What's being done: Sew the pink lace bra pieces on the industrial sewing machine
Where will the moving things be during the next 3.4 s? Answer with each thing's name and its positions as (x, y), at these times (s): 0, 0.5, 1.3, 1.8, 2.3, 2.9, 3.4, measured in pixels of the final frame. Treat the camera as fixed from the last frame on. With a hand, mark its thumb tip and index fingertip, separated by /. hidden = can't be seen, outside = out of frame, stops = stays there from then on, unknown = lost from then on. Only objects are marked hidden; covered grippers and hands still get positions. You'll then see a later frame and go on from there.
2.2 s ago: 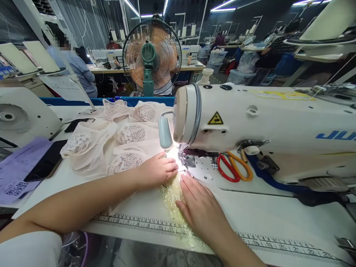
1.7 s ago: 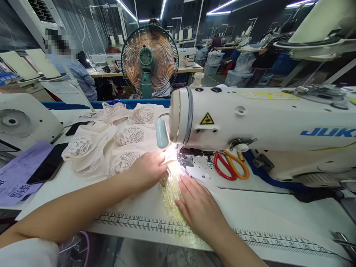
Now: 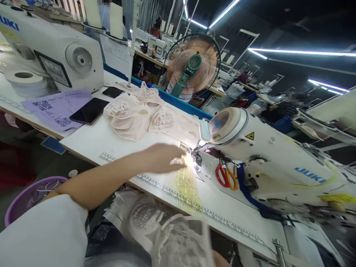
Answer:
pink lace bra: (179, 226) (195, 224) (152, 148) (155, 146) (156, 143) (160, 139) (161, 139)
left hand: (184, 169)/(183, 160) (187, 200)/(187, 190) (184, 177)/(186, 171) (191, 170)/(185, 160) (191, 166)/(186, 158) (185, 162)/(182, 165) (187, 166)/(187, 164)

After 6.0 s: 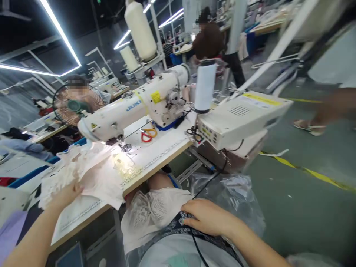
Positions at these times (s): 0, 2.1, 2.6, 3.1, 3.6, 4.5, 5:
pink lace bra: hidden (108, 176) (103, 172) (103, 170) (103, 169) (98, 166) (96, 165)
right hand: (185, 221)/(185, 218) (120, 174)/(120, 176) (131, 175)/(127, 171) (130, 175)/(125, 170) (128, 174)/(127, 169) stops

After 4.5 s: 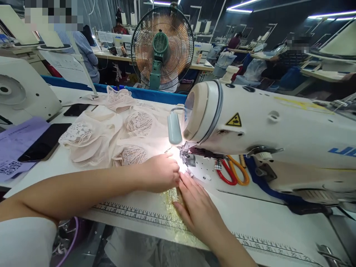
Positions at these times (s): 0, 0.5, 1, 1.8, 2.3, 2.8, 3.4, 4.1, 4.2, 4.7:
pink lace bra: (142, 143) (141, 139) (140, 137) (147, 127) stops
pink lace bra: hidden hidden hidden outside outside outside (121, 164) (128, 160) (129, 159) (130, 157)
left hand: (178, 180)/(172, 178) (171, 173)/(171, 176) (173, 163)/(173, 166) (150, 159)/(150, 145) outside outside (152, 178)/(159, 177) (181, 178)/(172, 164) stops
right hand: (177, 201)/(177, 181) (178, 201)/(177, 184) (179, 201)/(178, 185) outside outside unknown

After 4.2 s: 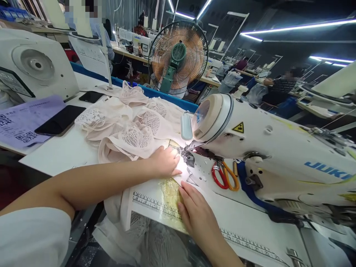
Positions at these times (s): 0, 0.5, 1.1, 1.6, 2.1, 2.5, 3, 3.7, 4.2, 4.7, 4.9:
pink lace bra: (136, 148) (137, 147) (136, 146) (137, 142) (138, 140) (136, 141) (131, 153) (147, 153) (151, 143) stops
left hand: (181, 173)/(174, 161) (181, 173)/(176, 161) (173, 173)/(171, 173) (172, 173)/(173, 172) (172, 163)/(172, 160) (171, 160)/(168, 156) (120, 141)/(129, 138) (129, 134)/(128, 133) (180, 143)/(174, 144) (170, 174)/(176, 162) (172, 171)/(175, 160)
right hand: (180, 201)/(177, 189) (178, 201)/(176, 188) (175, 191)/(173, 178) (176, 192)/(172, 181) (176, 191)/(172, 182) (163, 198)/(159, 189) (139, 214)/(133, 215) (180, 174)/(177, 176) (165, 179)/(167, 166) (172, 179)/(172, 167) (176, 192)/(177, 179)

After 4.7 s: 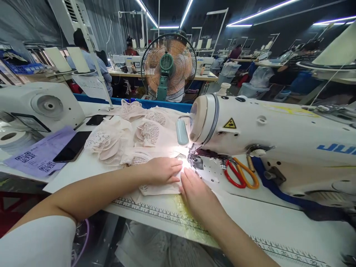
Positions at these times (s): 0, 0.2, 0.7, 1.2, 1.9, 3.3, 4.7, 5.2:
pink lace bra: (153, 154) (153, 153) (154, 151) (153, 149) (151, 147) (156, 136) (160, 132) (160, 132)
folded pink lace bra: (109, 140) (109, 140) (109, 140) (109, 140) (109, 140) (109, 140) (101, 147) (104, 143)
left hand: (179, 181)/(183, 168) (180, 178)/(182, 166) (183, 175)/(180, 169) (183, 175)/(180, 168) (183, 181)/(188, 178) (157, 165)/(159, 152) (125, 154)/(127, 150) outside/(174, 245)
right hand: (181, 186)/(180, 174) (188, 199)/(187, 185) (188, 198)/(189, 184) (187, 198)/(188, 183) (186, 188)/(187, 174) (194, 222)/(191, 210) unknown

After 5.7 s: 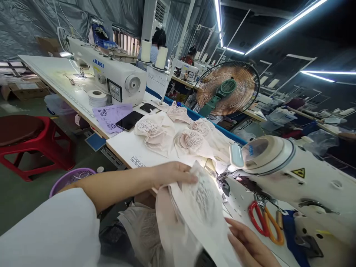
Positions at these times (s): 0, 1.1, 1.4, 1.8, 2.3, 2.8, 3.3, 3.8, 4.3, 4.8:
pink lace bra: (197, 211) (177, 155) (179, 154) (178, 153) (179, 154) (180, 153) (179, 152) (181, 151) (182, 152) hidden
left hand: (203, 181)/(199, 183) (212, 195)/(209, 186) (214, 192)/(209, 184) (213, 190)/(211, 182) (206, 194)/(209, 194) (216, 194)/(209, 192) (216, 191)/(212, 187) (216, 187)/(209, 188) (213, 185)/(210, 187) unknown
right hand: (230, 233)/(223, 220) (213, 217)/(213, 205) (214, 214)/(213, 204) (212, 209)/(210, 202) (208, 207)/(204, 193) (219, 203)/(214, 197) (215, 203)/(214, 197) (215, 198)/(211, 193) (215, 200)/(212, 194) (216, 201)/(213, 195)

